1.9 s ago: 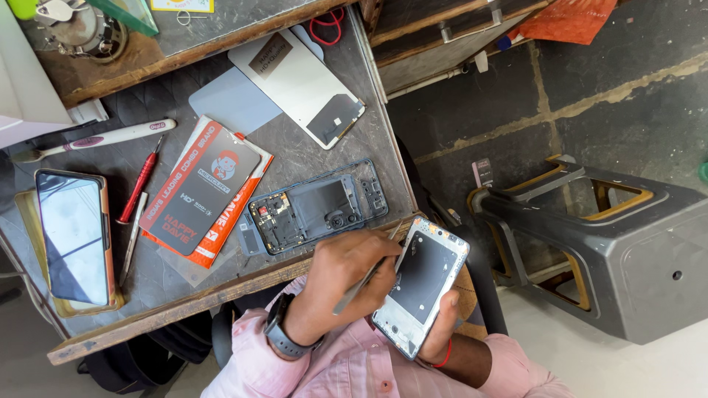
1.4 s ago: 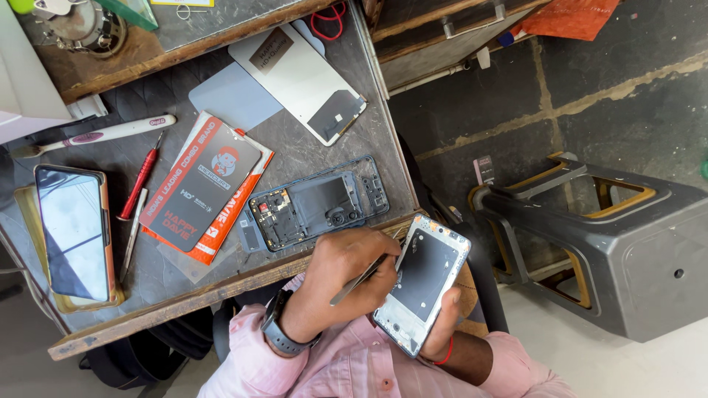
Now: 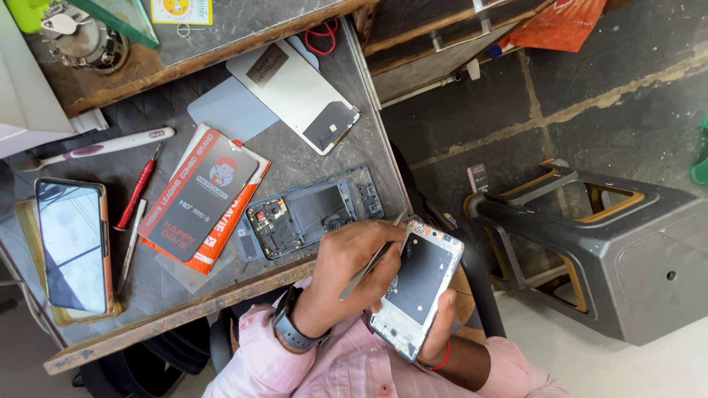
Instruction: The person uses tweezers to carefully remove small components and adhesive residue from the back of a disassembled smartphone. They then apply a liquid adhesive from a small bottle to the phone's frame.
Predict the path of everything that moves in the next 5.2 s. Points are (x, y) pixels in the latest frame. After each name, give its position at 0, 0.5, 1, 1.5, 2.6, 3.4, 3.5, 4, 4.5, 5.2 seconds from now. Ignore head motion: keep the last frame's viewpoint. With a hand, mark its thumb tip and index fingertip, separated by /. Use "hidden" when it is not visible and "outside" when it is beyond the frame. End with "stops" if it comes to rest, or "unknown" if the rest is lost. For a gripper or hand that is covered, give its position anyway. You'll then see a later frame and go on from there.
white phone frame with black panel: (417, 290) (415, 289) (415, 293) (418, 290) (421, 293) (421, 294) (421, 294) (422, 292) (442, 310) (474, 305)
metal tweezers: (371, 261) (369, 264) (379, 265) (386, 268) (396, 273) (397, 270) (403, 270) (404, 273) (369, 250) (358, 269)
left hand: (395, 250)/(399, 237) (395, 250)/(397, 238) (407, 255)/(406, 243) (415, 261)/(414, 250) (424, 266)/(427, 249) (426, 265)/(429, 251) (431, 262)/(434, 249) (431, 274)/(438, 259) (411, 252)/(418, 228) (386, 264)/(383, 247)
right hand: (462, 293)/(390, 269) (461, 291)/(387, 271) (460, 292)/(393, 266) (455, 290)/(397, 263) (469, 283)/(396, 267) (469, 281)/(393, 269) (468, 280)/(391, 269) (467, 278)/(395, 269) (446, 270)/(402, 256) (440, 347)/(488, 260)

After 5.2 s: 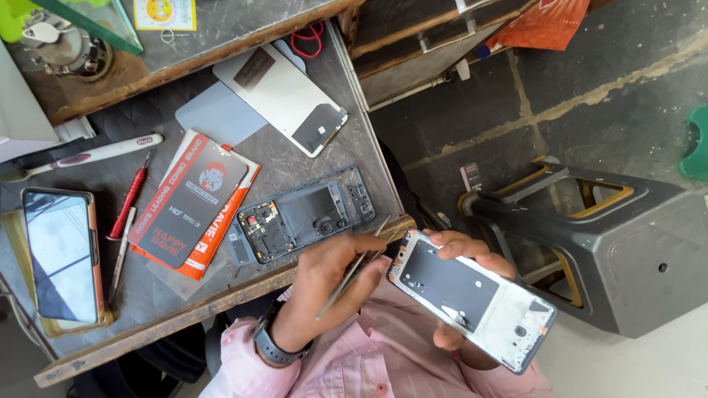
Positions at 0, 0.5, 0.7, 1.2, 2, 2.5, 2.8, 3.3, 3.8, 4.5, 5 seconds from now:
white phone frame with black panel: (471, 301) (466, 293) (467, 293) (465, 293) (467, 283) (466, 279) (466, 278) (466, 282) (470, 282) (471, 282) (484, 251)
metal tweezers: (354, 268) (359, 278) (356, 283) (369, 284) (366, 284) (371, 270) (369, 274) (368, 280) (367, 279) (367, 280) (359, 293)
left hand: (382, 262)/(379, 244) (381, 262)/(387, 251) (382, 264)/(387, 254) (392, 261)/(390, 248) (386, 263)/(383, 254) (391, 256)/(390, 246) (389, 256)/(387, 247) (390, 259)/(389, 248) (392, 260)/(389, 250) (388, 263)/(390, 251) (384, 274)/(380, 261)
right hand: (438, 343)/(484, 256) (427, 331)/(477, 252) (426, 328)/(477, 253) (423, 329)/(471, 252) (426, 321)/(475, 251) (418, 317)/(475, 238) (417, 318)/(477, 232) (417, 322)/(476, 235) (422, 319)/(476, 231) (432, 317)/(480, 226) (515, 290)/(477, 188)

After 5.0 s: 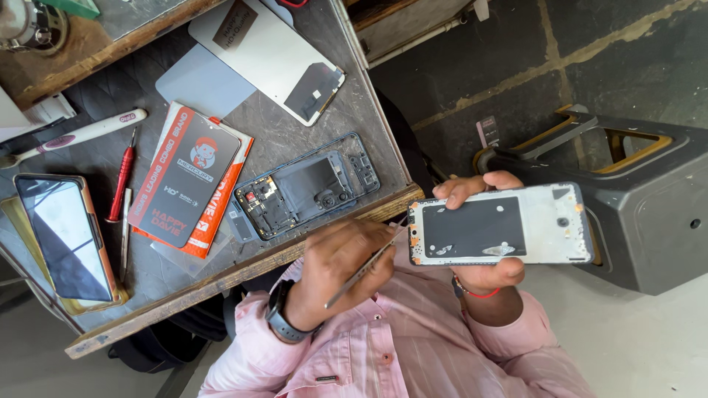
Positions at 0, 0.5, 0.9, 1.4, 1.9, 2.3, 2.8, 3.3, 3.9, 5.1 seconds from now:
white phone frame with black panel: (499, 227) (488, 241) (488, 235) (489, 230) (491, 232) (491, 232) (494, 227) stops
metal tweezers: (364, 269) (371, 269) (374, 261) (369, 264) (367, 263) (373, 267) (372, 262) (367, 252) (361, 223) (361, 246)
left hand: (390, 249)/(385, 236) (391, 244)/(390, 229) (392, 235)/(392, 224) (385, 241)/(388, 225) (385, 242)/(388, 225) (392, 234)/(395, 225) (394, 237)/(395, 228) (387, 232)/(388, 224) (388, 216)/(393, 209) (381, 236)/(387, 219)
right hand: (532, 271)/(494, 157) (490, 283)/(490, 170) (488, 275)/(485, 166) (500, 268)/(487, 163) (505, 270)/(489, 163) (496, 273)/(485, 165) (508, 260)/(489, 160) (501, 257)/(481, 160) (502, 253)/(481, 157) (526, 251)/(475, 161)

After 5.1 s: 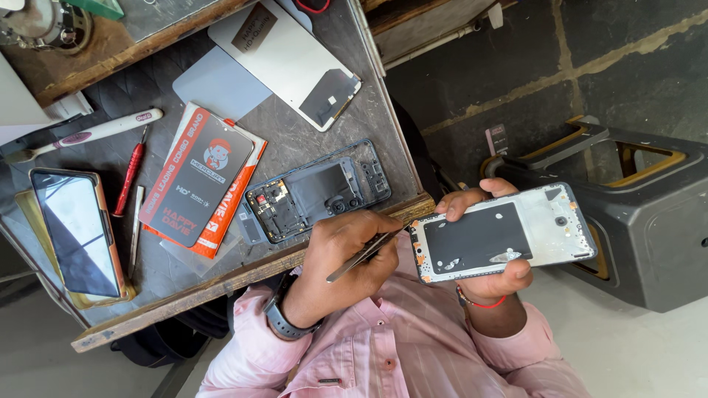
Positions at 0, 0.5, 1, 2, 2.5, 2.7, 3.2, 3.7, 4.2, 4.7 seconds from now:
white phone frame with black panel: (501, 234) (499, 232) (498, 232) (500, 231) (500, 240) (508, 244) (514, 273) (508, 315) (515, 303) (526, 260)
metal tweezers: (367, 252) (370, 243) (364, 255) (368, 256) (363, 266) (359, 273) (371, 254) (370, 250) (367, 261) (348, 262)
left hand: (387, 242)/(394, 225) (395, 233)/(402, 222) (386, 243)/(396, 234) (393, 248)/(398, 237) (394, 253)/(396, 241) (390, 259)/(394, 250) (406, 264)/(404, 252) (407, 264)/(399, 257) (403, 275)/(402, 255) (374, 263)/(372, 225)
right hand: (534, 263)/(484, 170) (525, 261)/(483, 164) (529, 259)/(482, 165) (543, 253)/(482, 171) (556, 274)/(480, 183) (567, 280)/(499, 181) (570, 344)/(499, 203) outside/(503, 248) (553, 385)/(514, 237) (578, 326)/(500, 202)

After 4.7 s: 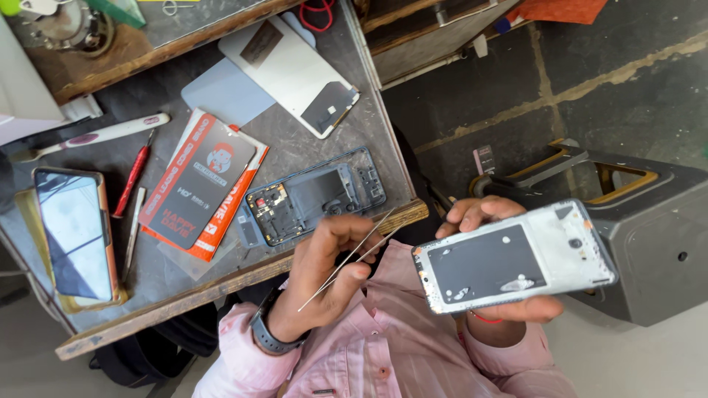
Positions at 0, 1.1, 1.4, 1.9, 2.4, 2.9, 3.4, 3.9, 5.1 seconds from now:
white phone frame with black panel: (513, 259) (486, 218) (489, 219) (494, 221) (493, 221) (493, 227) (500, 233) (495, 232) (496, 243)
metal tweezers: (345, 261) (362, 280) (363, 279) (360, 278) (364, 279) (373, 280) (378, 282) (378, 279) (366, 286)
left hand: (371, 261)/(367, 226) (382, 272)/(389, 257) (383, 271)/(391, 256) (379, 273)/(388, 258) (387, 270)/(392, 253) (391, 283)/(396, 261) (395, 282)/(400, 262) (395, 275)/(398, 258) (390, 278)/(390, 264)
right hand: (563, 319)/(487, 205) (545, 234)/(455, 183) (547, 237)/(459, 186) (557, 239)/(480, 180) (553, 245)/(475, 184) (553, 251)/(474, 186) (557, 261)/(466, 200) (551, 267)/(463, 199) (552, 283)/(467, 204)

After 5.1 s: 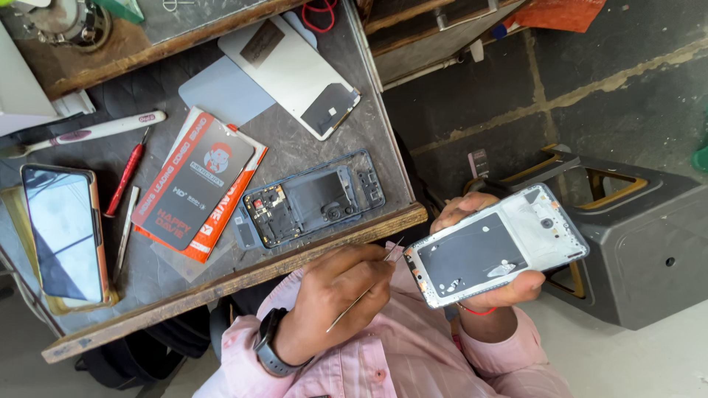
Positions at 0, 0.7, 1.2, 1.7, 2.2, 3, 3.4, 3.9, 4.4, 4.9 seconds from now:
white phone frame with black panel: (496, 245) (497, 249) (500, 250) (505, 248) (504, 249) (500, 245) (495, 247) (482, 255) (477, 254) (475, 264)
metal tweezers: (365, 287) (368, 285) (370, 289) (366, 291) (370, 293) (377, 292) (378, 290) (386, 285) (382, 284) (385, 289)
left hand: (389, 279)/(390, 265) (391, 277)/(393, 262) (394, 283)/(396, 264) (388, 284)/(388, 268) (390, 284)/(393, 267) (395, 289)/(397, 269) (395, 289)/(397, 271) (405, 285)/(407, 263) (399, 280)/(403, 262) (403, 288)/(406, 269)
right hand: (551, 287)/(467, 206) (550, 297)/(465, 214) (553, 301)/(467, 213) (560, 300)/(472, 210) (558, 299)/(472, 208) (561, 290)/(484, 201) (548, 295)/(498, 199) (534, 292)/(445, 214) (523, 291)/(469, 203) (518, 307)/(441, 222)

